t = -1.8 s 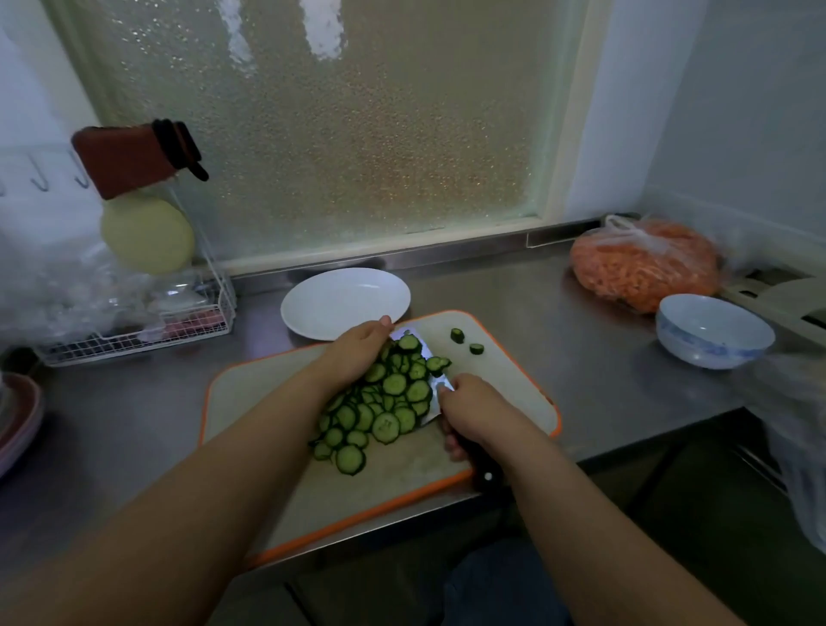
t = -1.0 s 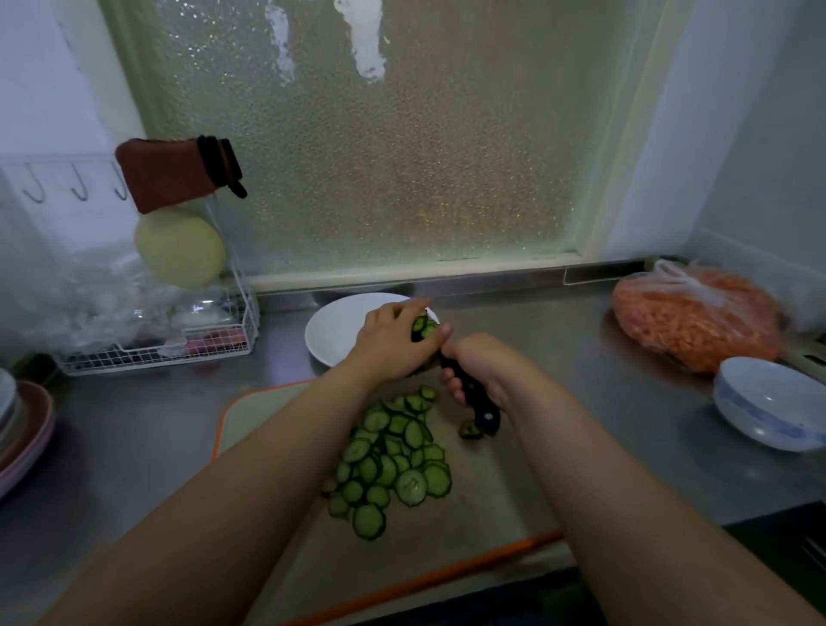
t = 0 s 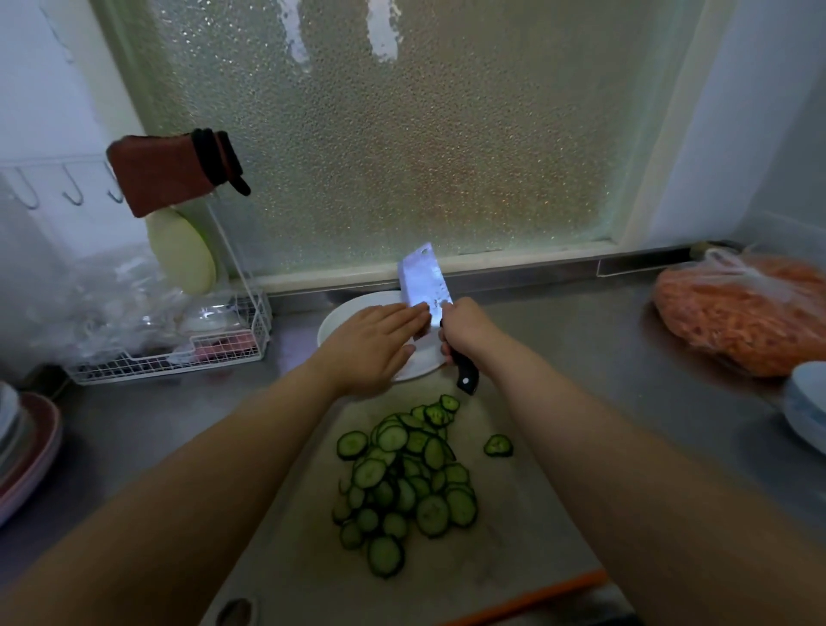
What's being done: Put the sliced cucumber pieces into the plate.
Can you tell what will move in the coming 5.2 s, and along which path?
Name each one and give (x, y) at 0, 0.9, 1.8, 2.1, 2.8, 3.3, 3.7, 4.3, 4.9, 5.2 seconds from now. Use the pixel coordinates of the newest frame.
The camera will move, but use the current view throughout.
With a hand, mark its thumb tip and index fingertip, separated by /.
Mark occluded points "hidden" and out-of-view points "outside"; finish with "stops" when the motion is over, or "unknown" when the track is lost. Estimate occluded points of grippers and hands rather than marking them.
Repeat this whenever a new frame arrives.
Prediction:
cleaver with black handle: (432, 303) (553, 447) (495, 496) (503, 466) (433, 342) (449, 328) (475, 352) (484, 483) (438, 522) (449, 405)
small bunch of cucumber slices: (396, 335) (351, 342) (351, 342) (351, 342) (351, 342) (351, 342) (351, 342) (351, 342) (351, 342) hidden
bunch of cucumber slices: (427, 452) (427, 452) (441, 447) (455, 432) (414, 319) (397, 347) (374, 375) stops
bunch of cucumber slices: (374, 503) (374, 503) (374, 503) (374, 503) (374, 503) (374, 503) (374, 503) (408, 506) (413, 450) (419, 360)
left hand: (411, 348)/(421, 316) (440, 391)/(457, 408) (391, 387)/(407, 390) (424, 390)/(428, 357) (426, 319)/(427, 312) (398, 317)/(392, 317) (388, 334)/(394, 333) (411, 471)/(427, 437) (438, 454)/(425, 410) (444, 354)/(431, 329)
right hand: (444, 306)/(438, 318) (577, 435)/(585, 465) (495, 472)/(499, 495) (504, 440)/(509, 460) (436, 331)/(431, 340) (468, 324)/(467, 338) (490, 339)/(498, 365) (509, 470)/(517, 503) (445, 481)/(445, 518) (450, 372)/(444, 404)

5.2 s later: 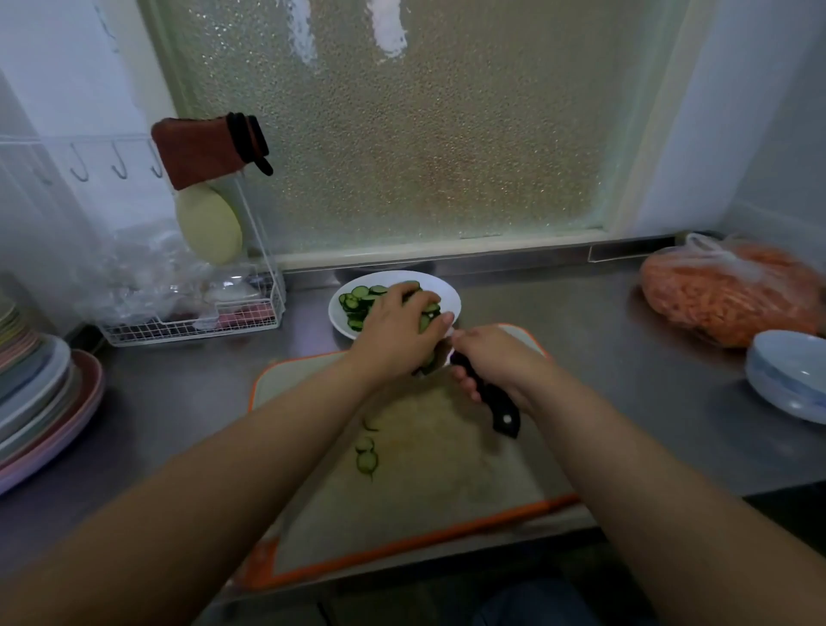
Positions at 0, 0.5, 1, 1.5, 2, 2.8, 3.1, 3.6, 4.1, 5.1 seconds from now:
cleaver with black handle: (450, 356) (434, 309) (459, 301) (462, 407) (460, 419) (401, 449) (417, 350) (422, 288) (545, 309) (536, 420)
bunch of cucumber slices: (425, 318) (405, 291) (403, 305) (380, 309) stops
thin cucumber slice scraps: (366, 456) (366, 456) (366, 456) (367, 452) (374, 444) (369, 443) (392, 344) hidden hidden hidden
pair of cucumber end pieces: (522, 362) (522, 362) (522, 362) (522, 362) (522, 362) (522, 362) (522, 362) (522, 362) (522, 362) (462, 401)
left hand: (446, 315)/(435, 297) (411, 288)/(409, 284) (410, 300)/(409, 295) (372, 482)/(365, 415) (374, 458)/(367, 437) (367, 436)/(377, 423) (379, 339)/(402, 336) (376, 323)/(400, 279) (427, 317)/(437, 318) (437, 355)/(447, 356)
right hand: (451, 328)/(446, 355) (448, 309)/(444, 323) (475, 293)/(471, 314) (480, 386)/(491, 409) (479, 399)/(485, 425) (415, 430)/(418, 459) (426, 337)/(424, 360) (434, 292)/(426, 302) (557, 320)/(558, 331) (567, 423)/(550, 404)

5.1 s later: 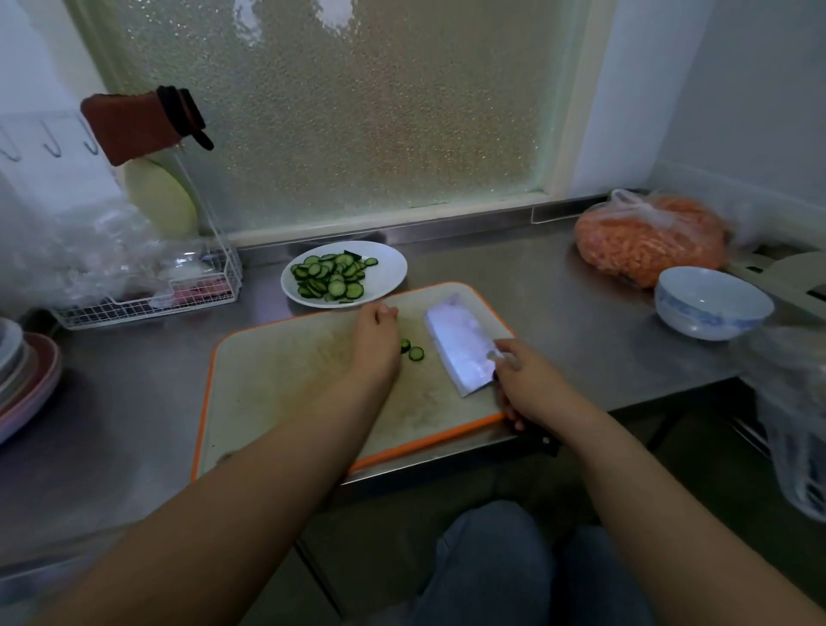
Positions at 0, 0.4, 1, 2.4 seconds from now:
cleaver with black handle: (471, 356) (403, 358) (323, 322) (312, 414)
left hand: (382, 308)/(393, 310) (366, 312)/(379, 312) (327, 323)/(322, 313) outside
right hand: (497, 355)/(484, 342) (415, 359)/(415, 352) (358, 341)/(342, 311) outside

